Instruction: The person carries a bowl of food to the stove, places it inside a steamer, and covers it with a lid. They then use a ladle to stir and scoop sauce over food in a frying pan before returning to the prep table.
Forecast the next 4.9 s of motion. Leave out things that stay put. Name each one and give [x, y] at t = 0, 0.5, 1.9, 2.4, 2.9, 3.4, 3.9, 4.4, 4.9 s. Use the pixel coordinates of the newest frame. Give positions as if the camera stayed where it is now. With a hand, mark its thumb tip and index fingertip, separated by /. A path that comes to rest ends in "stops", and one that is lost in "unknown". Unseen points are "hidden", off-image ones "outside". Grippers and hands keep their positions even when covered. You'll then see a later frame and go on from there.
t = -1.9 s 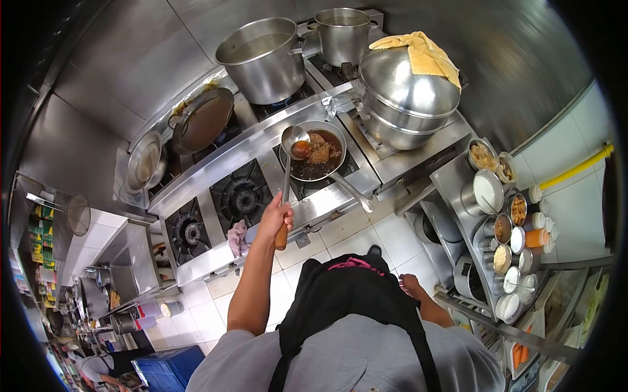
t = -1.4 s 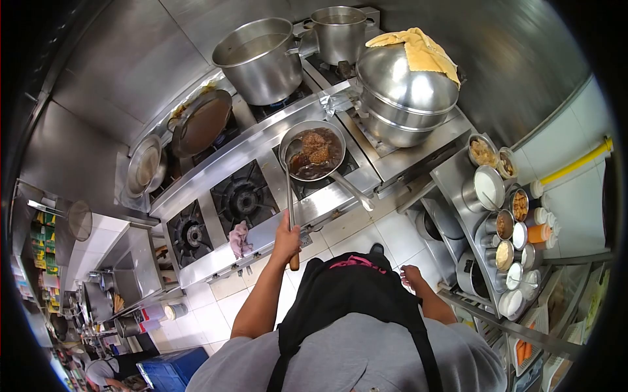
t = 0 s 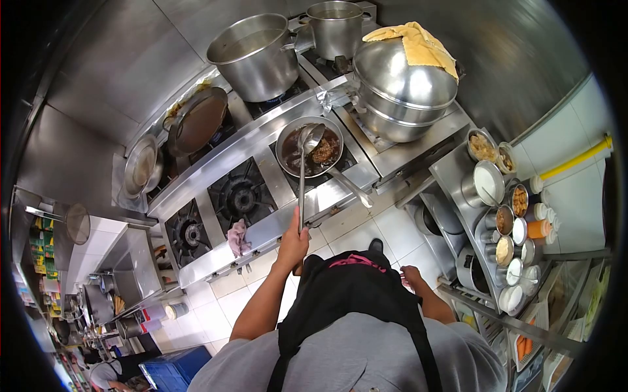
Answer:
steel ladle with wooden handle: [302, 182] [314, 189] [310, 184] [311, 184] [306, 181] [289, 192] [288, 184] [280, 167] [299, 176]
left hand: [308, 231]/[298, 209] [313, 241]/[306, 217] [312, 234]/[303, 211] [310, 235]/[301, 212] [307, 231]/[298, 208] [296, 234]/[286, 213] [282, 207]/[281, 198] [290, 199]/[279, 181] [307, 218]/[295, 198]

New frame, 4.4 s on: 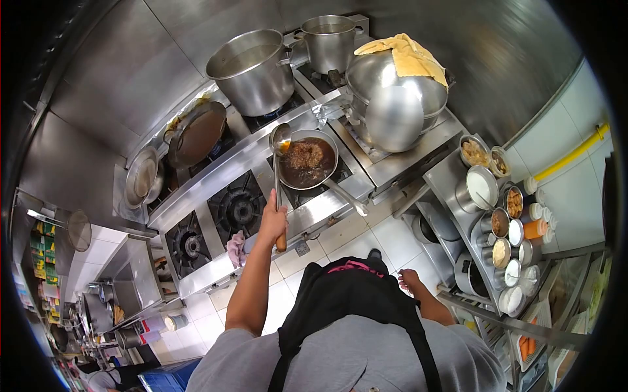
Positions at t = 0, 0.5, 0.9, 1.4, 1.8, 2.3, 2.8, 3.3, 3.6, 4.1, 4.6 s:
steel ladle with wooden handle: [277, 178] [295, 187] [289, 184] [289, 202] [287, 197] [282, 183] [288, 204] [290, 184] [302, 184] [298, 191] [289, 191]
left hand: [286, 209]/[276, 193] [303, 228]/[292, 209] [290, 217]/[285, 202] [289, 242]/[282, 221] [277, 220]/[280, 210] [289, 216]/[278, 196] [290, 235]/[283, 219] [294, 208]/[288, 197] [309, 217]/[298, 197] [304, 227]/[295, 208] [290, 228]/[285, 209]

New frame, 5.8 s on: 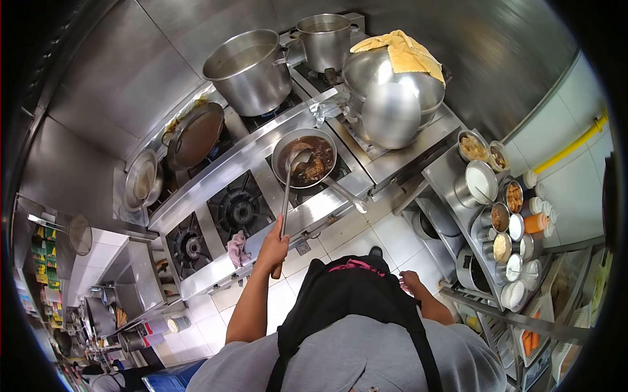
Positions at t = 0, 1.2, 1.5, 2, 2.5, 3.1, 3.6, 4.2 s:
steel ladle with wooden handle: [286, 198] [292, 185] [279, 198] [279, 196] [280, 188] [282, 190] [283, 200] [284, 185]
left hand: [288, 235]/[281, 213] [296, 223]/[287, 205] [289, 234]/[279, 215] [277, 220]/[275, 210] [291, 221]/[279, 203] [285, 214]/[281, 203] [294, 231]/[282, 212] [292, 211]/[283, 197]

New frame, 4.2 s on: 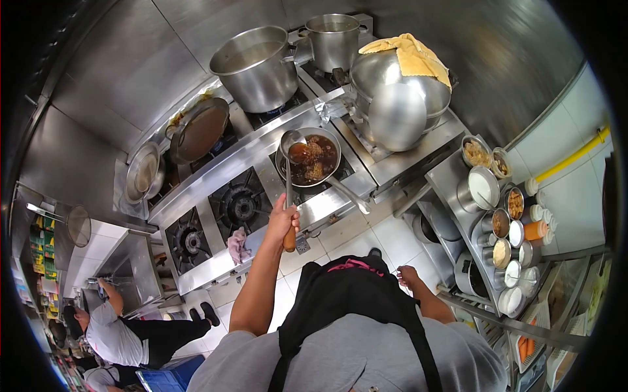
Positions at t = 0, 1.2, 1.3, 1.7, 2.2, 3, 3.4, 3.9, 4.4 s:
steel ladle with wooden handle: [289, 182] [287, 196] [288, 197] [283, 186] [302, 179] [297, 184] [296, 191] [288, 179] [268, 193]
left hand: [296, 209]/[287, 195] [295, 231]/[284, 213] [295, 227]/[285, 211] [290, 212]/[281, 199] [309, 212]/[298, 195] [301, 229]/[294, 212] [301, 234]/[293, 214] [292, 233]/[284, 209] [287, 223]/[273, 214]

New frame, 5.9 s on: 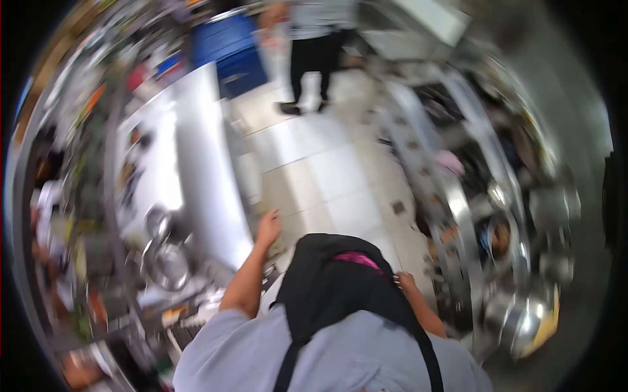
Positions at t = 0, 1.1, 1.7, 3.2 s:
left hand: [277, 220]/[278, 210] [217, 218]/[206, 210] stops
right hand: [398, 273]/[396, 275] [337, 147]/[335, 147] [348, 156]/[350, 158] [346, 159]/[350, 162]

